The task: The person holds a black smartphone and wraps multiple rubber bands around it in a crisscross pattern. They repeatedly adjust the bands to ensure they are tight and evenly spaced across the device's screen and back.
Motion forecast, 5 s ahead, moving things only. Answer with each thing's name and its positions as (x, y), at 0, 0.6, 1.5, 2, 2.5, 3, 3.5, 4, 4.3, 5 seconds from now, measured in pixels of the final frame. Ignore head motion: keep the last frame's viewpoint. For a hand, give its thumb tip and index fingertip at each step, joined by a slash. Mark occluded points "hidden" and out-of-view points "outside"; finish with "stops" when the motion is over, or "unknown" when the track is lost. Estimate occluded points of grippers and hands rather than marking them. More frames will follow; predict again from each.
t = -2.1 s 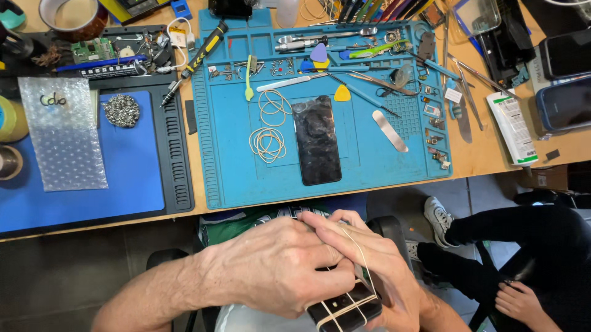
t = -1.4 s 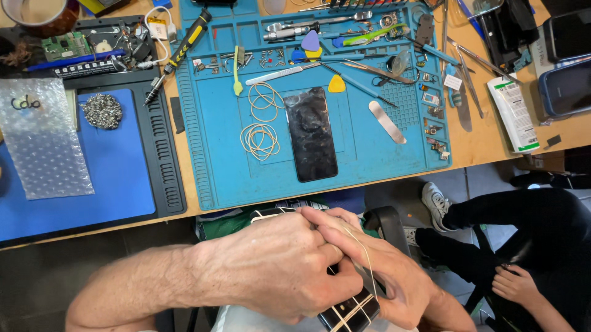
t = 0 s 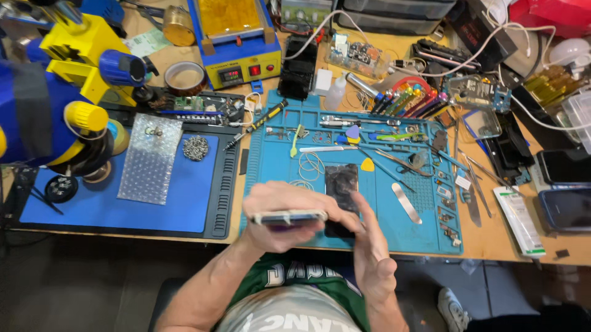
black smartphone with colorful screen: (288, 219) (304, 198) (277, 182) (247, 157) (348, 266) (323, 222) (321, 224) (328, 229) (328, 234) (334, 238)
beige rubber band: hidden (312, 204) (314, 240) (351, 216) (371, 250) (333, 215) (334, 219) (331, 227) (331, 229) (323, 225)
left hand: (313, 220)/(325, 212) (319, 182)/(324, 180) (280, 162)/(285, 154) (240, 146)/(238, 133) (339, 276)/(342, 266) (341, 244)/(326, 216) (308, 250)/(349, 223) (345, 271)/(351, 254) (334, 276)/(357, 252) (352, 275)/(362, 255)
right hand: (388, 268)/(354, 201) (332, 213)/(336, 200) (348, 269)/(345, 283) (407, 240)/(377, 206) (379, 272)/(334, 233) (348, 210)/(347, 216) (352, 203)/(348, 209) (338, 209)/(331, 218) (349, 214)/(332, 210) (334, 208)/(345, 213)

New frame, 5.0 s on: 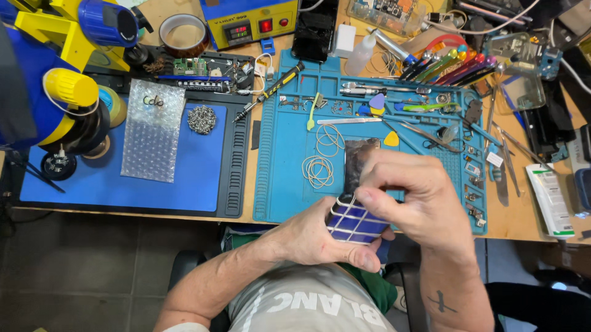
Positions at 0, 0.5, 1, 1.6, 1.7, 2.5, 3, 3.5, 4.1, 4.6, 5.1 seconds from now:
black smartphone with colorful screen: (356, 226) (302, 161) (307, 159) (303, 155) (302, 153) (268, 179) (256, 214) (267, 195) (292, 213) (281, 218) (256, 202)
beige rubber band: (345, 214) (302, 163) (302, 170) (295, 170) (289, 165) (261, 181) (250, 217) (261, 197) hidden hidden hidden
beige rubber band: (318, 172) (318, 172) (318, 172) (318, 172) (318, 172) (318, 172) (318, 172) (319, 172) (367, 212) (298, 229) (302, 246)
left hand: (376, 268)/(384, 243) (262, 157)/(316, 125) (271, 165)/(322, 126) (258, 146)/(312, 121) (250, 136)/(307, 119) (248, 169)/(297, 171) (241, 207)/(281, 190) (270, 181)/(291, 177) (301, 204)/(313, 200) (283, 204)/(289, 199) (274, 203)/(275, 183)
right hand: (362, 199)/(371, 203) (332, 238)/(377, 195) (340, 225)/(374, 210) (330, 222)/(355, 208) (353, 224)/(376, 201) (430, 185)/(449, 207) (356, 256)/(356, 257) (329, 177)/(332, 182) (380, 213)/(376, 190) (307, 263)/(315, 213) (327, 264)/(315, 260)

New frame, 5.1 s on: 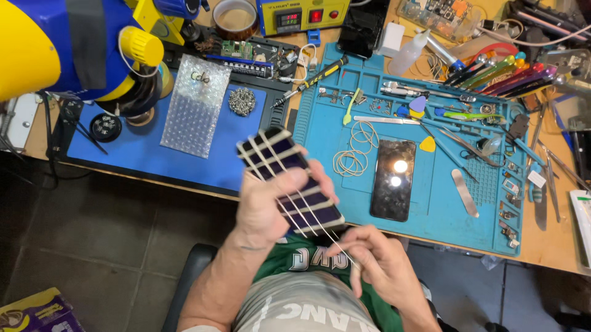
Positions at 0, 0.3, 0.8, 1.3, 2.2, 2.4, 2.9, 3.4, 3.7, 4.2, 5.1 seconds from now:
black smartphone with colorful screen: (291, 183) (305, 164) (331, 221) (342, 244) (324, 221) (273, 189) (283, 176) (342, 208) (295, 118) (314, 188) (322, 221)
beige rubber band: (329, 234) (344, 236) (322, 224) (401, 257) (328, 228) (327, 247) (381, 233) (344, 205) (332, 195) (314, 178) (316, 214)
beige rubber band: (350, 163) (350, 163) (350, 163) (350, 163) (350, 163) (350, 163) (350, 163) (350, 163) (350, 163) (365, 170) (420, 234)
broken beige rubber band: (349, 163) (349, 163) (349, 163) (349, 163) (349, 163) (349, 163) (349, 163) (341, 163) stops
left hand: (309, 185)/(311, 167) (311, 150)/(309, 139) (351, 221)/(355, 202) (365, 248)/(368, 239) (335, 244)/(340, 192) (298, 192)/(303, 175) (284, 176)/(299, 175) (375, 223)/(375, 200) (313, 157)/(293, 107) (339, 204)/(343, 193) (329, 243)/(357, 213)
right hand: (349, 258)/(336, 253) (394, 325)/(360, 325) (354, 255)/(359, 260) (407, 313)/(378, 296) (335, 261)/(330, 236) (344, 269)/(329, 277) (433, 258)/(384, 198) (378, 248)/(393, 198) (357, 177)/(358, 171) (363, 173)/(371, 171) (416, 218)/(419, 220)

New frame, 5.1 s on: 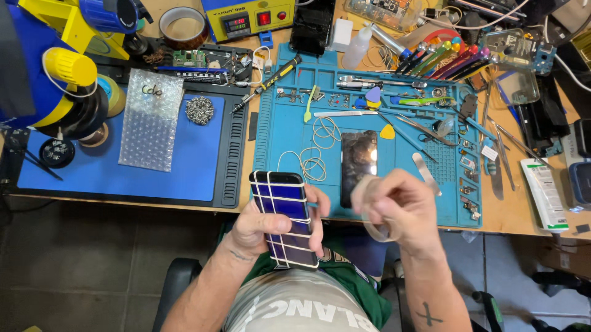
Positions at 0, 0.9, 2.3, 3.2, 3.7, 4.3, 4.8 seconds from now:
black smartphone with colorful screen: (284, 219) (312, 233) (307, 216) (245, 174) (348, 267) (355, 280) (342, 252)
beige rubber band: (377, 219) (349, 216) (323, 232) (346, 221) (395, 273) (400, 272) (361, 254)
left hand: (293, 240)/(318, 207) (319, 262)/(348, 234) (335, 220)/(337, 203) (255, 169)/(259, 162) (342, 264)/(353, 271) (361, 269)/(352, 270) (366, 267)/(374, 240)
right hand: (375, 204)/(378, 205) (369, 217)/(361, 213) (312, 256)/(314, 248) (387, 226)/(350, 189) (391, 298)/(342, 220) (404, 292)/(345, 224) (375, 238)/(373, 227)

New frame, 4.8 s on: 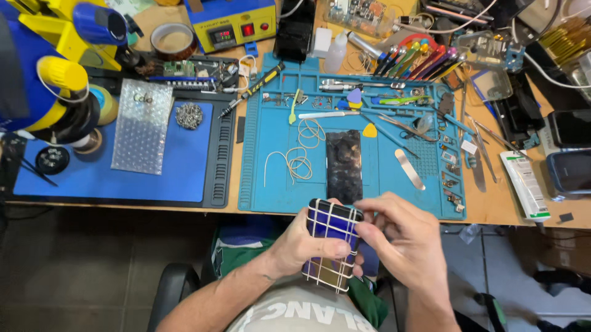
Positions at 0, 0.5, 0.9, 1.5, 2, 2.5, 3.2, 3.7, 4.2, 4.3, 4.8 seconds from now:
black smartphone with colorful screen: (331, 244) (331, 259) (346, 258) (330, 260) (330, 268) (328, 267) (324, 272) (324, 268) (324, 266) (326, 265) (291, 171)
beige rubber band: (345, 242) (351, 255) (351, 251) (346, 259) (353, 269) (352, 265) (356, 272) (356, 264) (351, 258) (351, 255) (299, 167)
left hand: (353, 257)/(363, 233) (350, 296)/(358, 275) (364, 287)/(365, 276) (354, 279)/(362, 271) (353, 289)/(359, 291) (350, 287)/(355, 290) (347, 302)/(339, 302) (347, 298)/(336, 300) (348, 292)/(339, 295) (348, 290)/(348, 291) (267, 150)/(294, 145)
right hand: (362, 229)/(360, 219) (359, 246)/(350, 246) (348, 244)/(348, 249) (384, 226)/(369, 229) (373, 250)/(370, 250) (368, 237)/(367, 248) (377, 254)/(368, 251) (376, 241)/(368, 250) (371, 229)/(364, 243) (369, 226)/(362, 239) (328, 243)/(356, 200)

